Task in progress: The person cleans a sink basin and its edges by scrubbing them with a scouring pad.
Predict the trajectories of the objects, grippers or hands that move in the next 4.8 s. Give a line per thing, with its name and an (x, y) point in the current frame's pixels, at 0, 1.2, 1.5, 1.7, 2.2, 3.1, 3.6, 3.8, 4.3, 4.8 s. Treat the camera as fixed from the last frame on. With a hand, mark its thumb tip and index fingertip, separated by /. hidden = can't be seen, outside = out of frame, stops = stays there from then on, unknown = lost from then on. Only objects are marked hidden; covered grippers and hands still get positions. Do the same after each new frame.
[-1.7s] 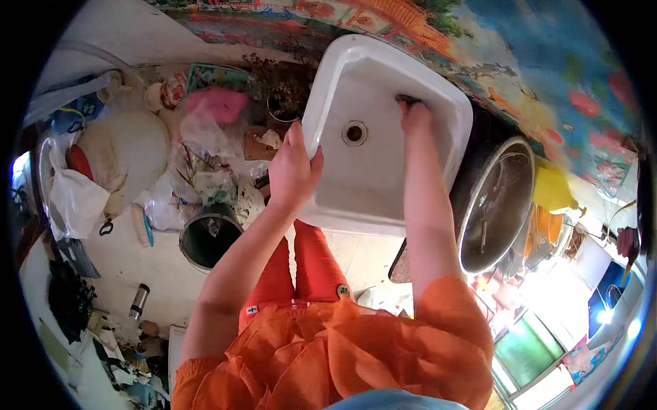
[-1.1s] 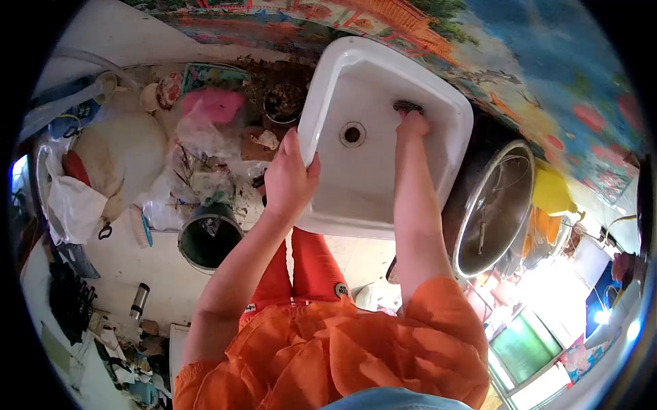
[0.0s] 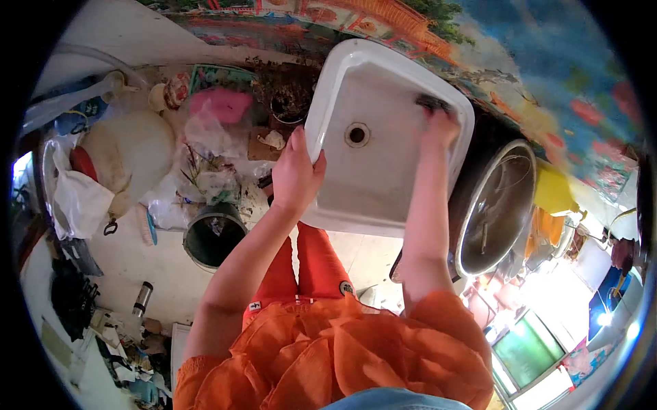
steel wool scouring pad: (431, 104) (419, 83) (409, 77) (460, 106) (456, 132) (419, 122) (429, 127) (418, 155) (442, 162) (465, 167)
left hand: (318, 154)/(301, 128) (321, 153)/(302, 127) (320, 153)/(301, 128) (320, 154)/(301, 129) (322, 154)/(302, 127) (317, 155)/(301, 128) (318, 153)/(302, 124) (353, 169)/(358, 143) (445, 174)/(444, 160) (463, 167)/(470, 163)
right hand: (423, 98)/(420, 94) (413, 96)/(411, 80) (410, 92)/(406, 80) (462, 114)/(459, 102) (451, 136)/(453, 125) (421, 133)/(422, 130) (427, 131)/(425, 128) (418, 161)/(425, 152) (428, 224)/(454, 214) (428, 207)/(441, 201)

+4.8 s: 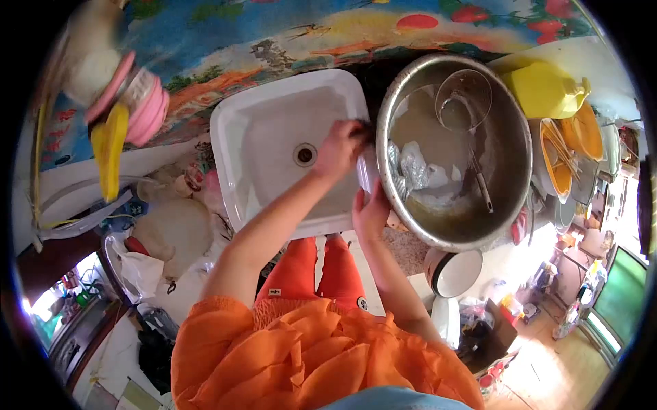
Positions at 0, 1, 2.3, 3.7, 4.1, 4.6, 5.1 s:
steel wool scouring pad: (362, 131) (361, 142) (337, 85) (343, 86) (328, 115) (331, 105) (332, 98)
left hand: (360, 133)/(365, 124) (363, 146)/(366, 140) (343, 90)/(339, 77) (343, 93)/(348, 85) (322, 110)/(323, 108) (331, 103)/(326, 102) (333, 98)/(330, 96)

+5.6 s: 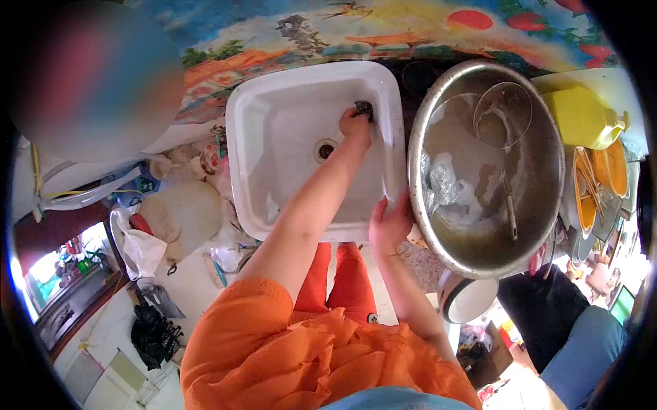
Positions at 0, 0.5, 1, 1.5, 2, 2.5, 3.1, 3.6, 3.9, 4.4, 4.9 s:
steel wool scouring pad: (362, 110) (332, 101) (262, 125) (259, 174) (259, 174) (257, 158) (244, 175) (255, 183) (257, 123) (251, 125) (265, 129)
left hand: (368, 111)/(363, 105) (331, 116)/(333, 112) (256, 133)/(256, 132) (251, 172)/(255, 168) (250, 177)/(257, 171) (247, 179)/(255, 170) (240, 182)/(245, 169) (244, 181)/(252, 174) (244, 130)/(254, 123) (241, 129)/(246, 127) (257, 127)/(258, 127)

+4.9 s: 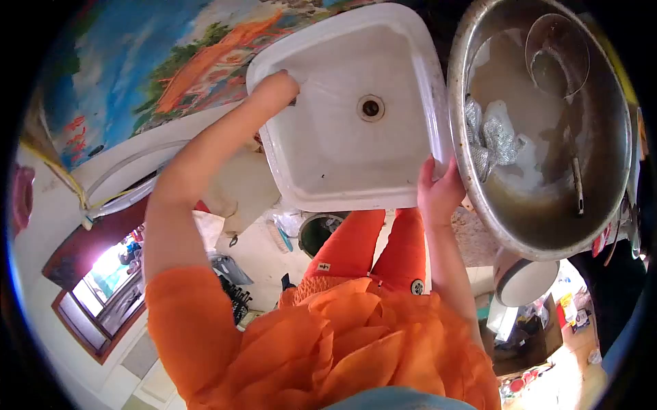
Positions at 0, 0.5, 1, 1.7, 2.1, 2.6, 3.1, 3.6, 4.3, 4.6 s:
steel wool scouring pad: (292, 96) (303, 134) (305, 169) (307, 174) (305, 175) (338, 156) (321, 175) (332, 199) (359, 191) (308, 191)
left hand: (283, 95)/(284, 95) (296, 135)/(298, 132) (294, 176)/(302, 154) (275, 160)/(281, 162) (276, 160)/(279, 164) (277, 159)/(279, 162) (276, 159)/(279, 161) (274, 158)/(280, 159) (276, 154)/(284, 153) (275, 154)/(280, 153)
right hand: (429, 158)/(455, 147) (429, 158)/(454, 150) (360, 178)/(374, 149) (307, 179)/(311, 177) (303, 183)/(307, 177) (336, 156)/(340, 150) (320, 176)/(325, 175) (331, 205)/(326, 201) (366, 209)/(344, 198) (321, 212)/(301, 201)

